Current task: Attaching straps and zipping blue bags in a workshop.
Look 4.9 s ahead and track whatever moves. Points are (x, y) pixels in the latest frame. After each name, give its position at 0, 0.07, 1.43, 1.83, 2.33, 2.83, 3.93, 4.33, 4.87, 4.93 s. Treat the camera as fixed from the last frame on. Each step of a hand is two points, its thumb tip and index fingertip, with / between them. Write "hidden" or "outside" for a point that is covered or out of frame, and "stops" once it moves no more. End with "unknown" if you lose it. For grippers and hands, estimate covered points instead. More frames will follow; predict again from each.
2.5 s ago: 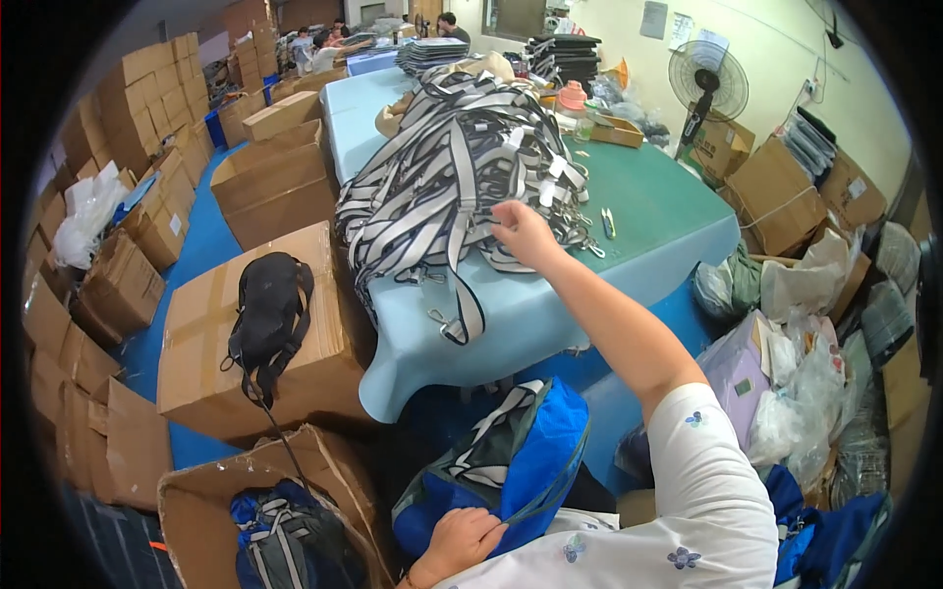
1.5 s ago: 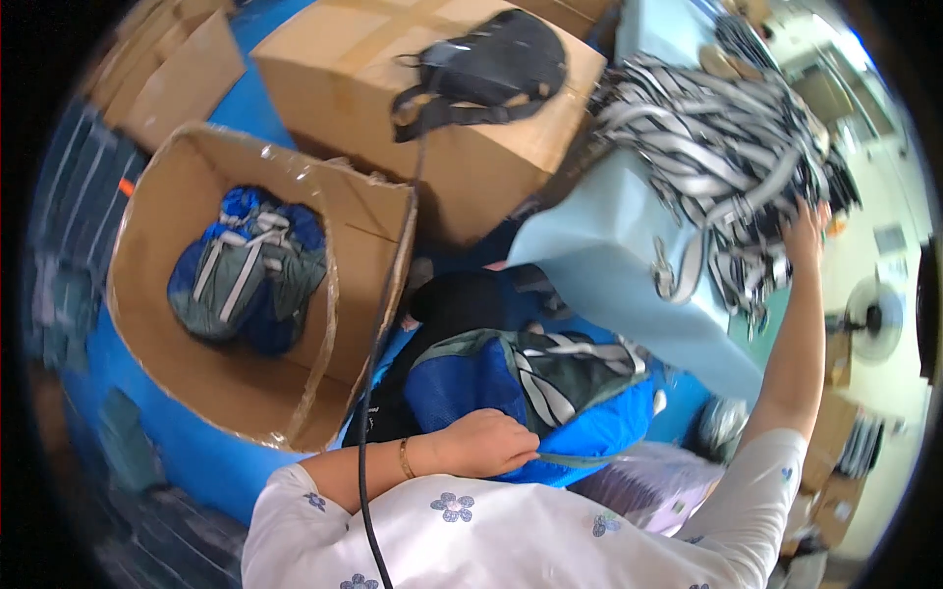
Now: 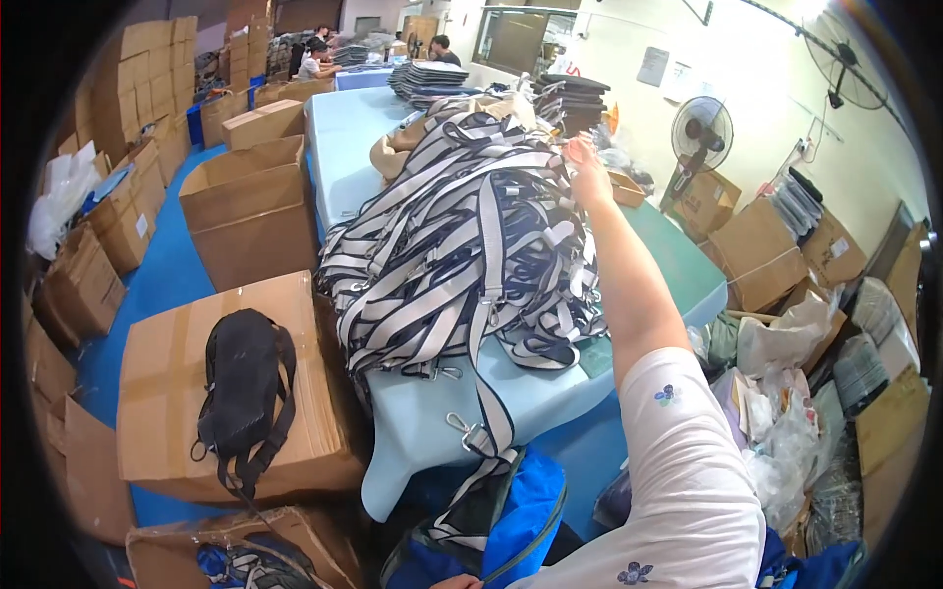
blue and gray duffel bag: (483, 527) (482, 524) (488, 526) (494, 545) (485, 573) (494, 571) (497, 553) stops
gray and navy shoulder strap: hidden hidden (583, 189) (707, 96) (655, 525) (594, 581) outside outside outside outside
left hand: (483, 586)/(480, 585) (483, 582)/(479, 581) (492, 583)/(487, 585) outside outside outside outside outside outside outside/(465, 587)
right hand: (579, 171)/(578, 142) (571, 168)/(566, 138) (583, 169)/(590, 163) (769, 68)/(749, 42) (763, 473)/(746, 452) outside (488, 583)/(473, 573) (518, 572)/(506, 563) (557, 502)/(553, 494) (559, 504)/(556, 496)

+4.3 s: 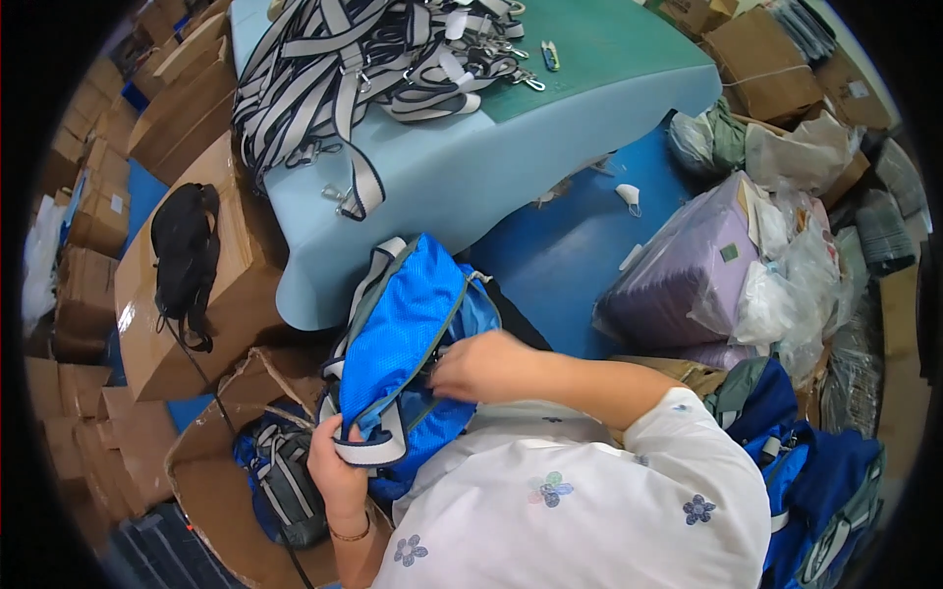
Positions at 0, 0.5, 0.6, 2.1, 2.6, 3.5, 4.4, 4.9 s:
gray and navy shoulder strap: (371, 446) (399, 421) (405, 420) (441, 375) (451, 408) (453, 413) stops
left hand: (356, 428)/(336, 415) (373, 430)/(375, 399) (376, 430)/(383, 396) (415, 436)/(414, 418) (425, 437)/(414, 425) (438, 431)/(431, 423) (437, 429)/(427, 428) (432, 428)/(427, 401)
right hand: (448, 377)/(433, 365) (495, 287)/(491, 277) (498, 290)/(496, 280) (431, 370)/(416, 367) (446, 407)/(439, 404) (443, 407)/(434, 401) (449, 421)/(449, 412) (451, 423)/(452, 415)

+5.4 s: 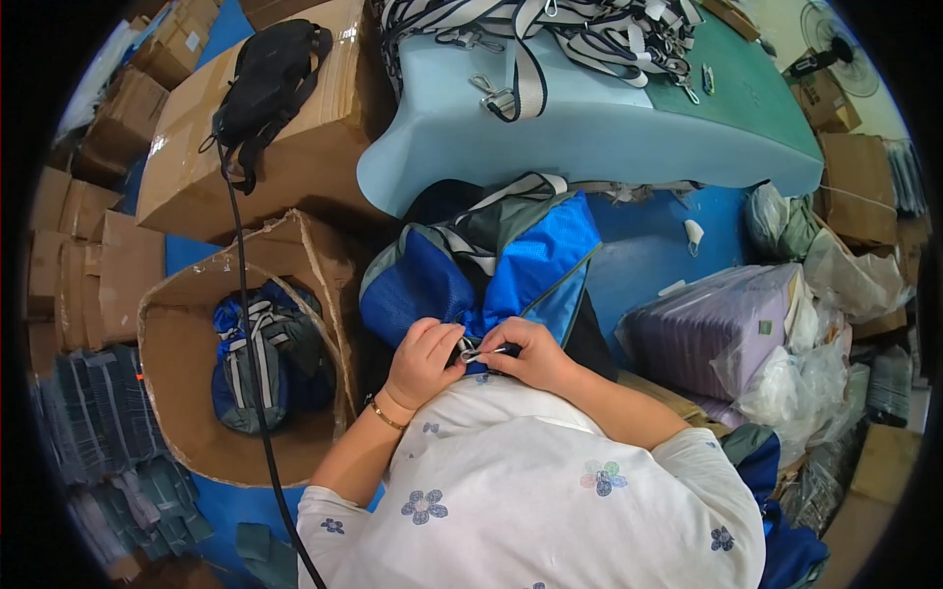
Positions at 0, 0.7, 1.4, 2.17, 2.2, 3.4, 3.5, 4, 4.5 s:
gray and navy shoulder strap: (480, 355) (473, 330) (445, 357) (480, 332) (478, 331) (482, 324) (484, 326) (486, 317) (471, 360)
left hand: (457, 357)/(462, 329) (430, 352)/(428, 334) (407, 370)/(393, 331) (470, 347)/(481, 327) (467, 345)/(479, 324) (477, 324)/(493, 318) (478, 324)/(496, 319) (488, 350)/(488, 324) (478, 356)/(500, 337)
right hand: (484, 358)/(490, 354) (567, 285)/(573, 264) (579, 254)/(577, 254) (578, 258)/(575, 260) (578, 259)/(575, 261) (554, 281)/(560, 266) (528, 305)/(529, 290) (596, 255)/(594, 263) (485, 339)/(477, 328)

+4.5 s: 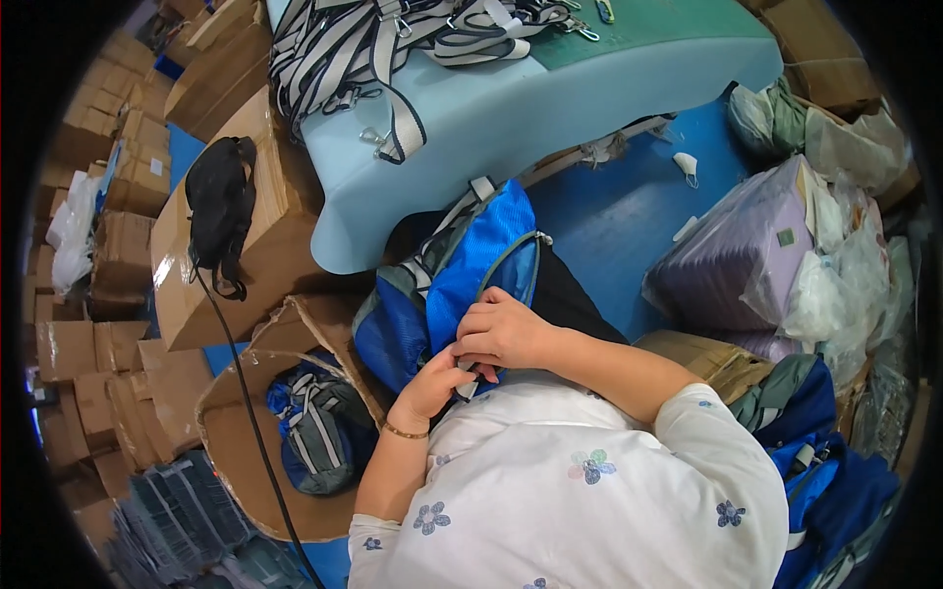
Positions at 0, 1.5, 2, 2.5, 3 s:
blue and gray duffel bag: (445, 292) (446, 285) (455, 295) (433, 308) (442, 293)
gray and navy shoulder strap: (467, 383) (464, 304) hidden hidden hidden
left hand: (473, 376)/(491, 352) (449, 316)/(446, 298) (492, 353)/(489, 323) (321, 355)/(327, 339) (374, 360)/(391, 345)
right hand: (473, 360)/(460, 353) (520, 280)/(522, 281) (480, 381)/(488, 364) (528, 289)/(532, 272) (492, 342)/(451, 306)

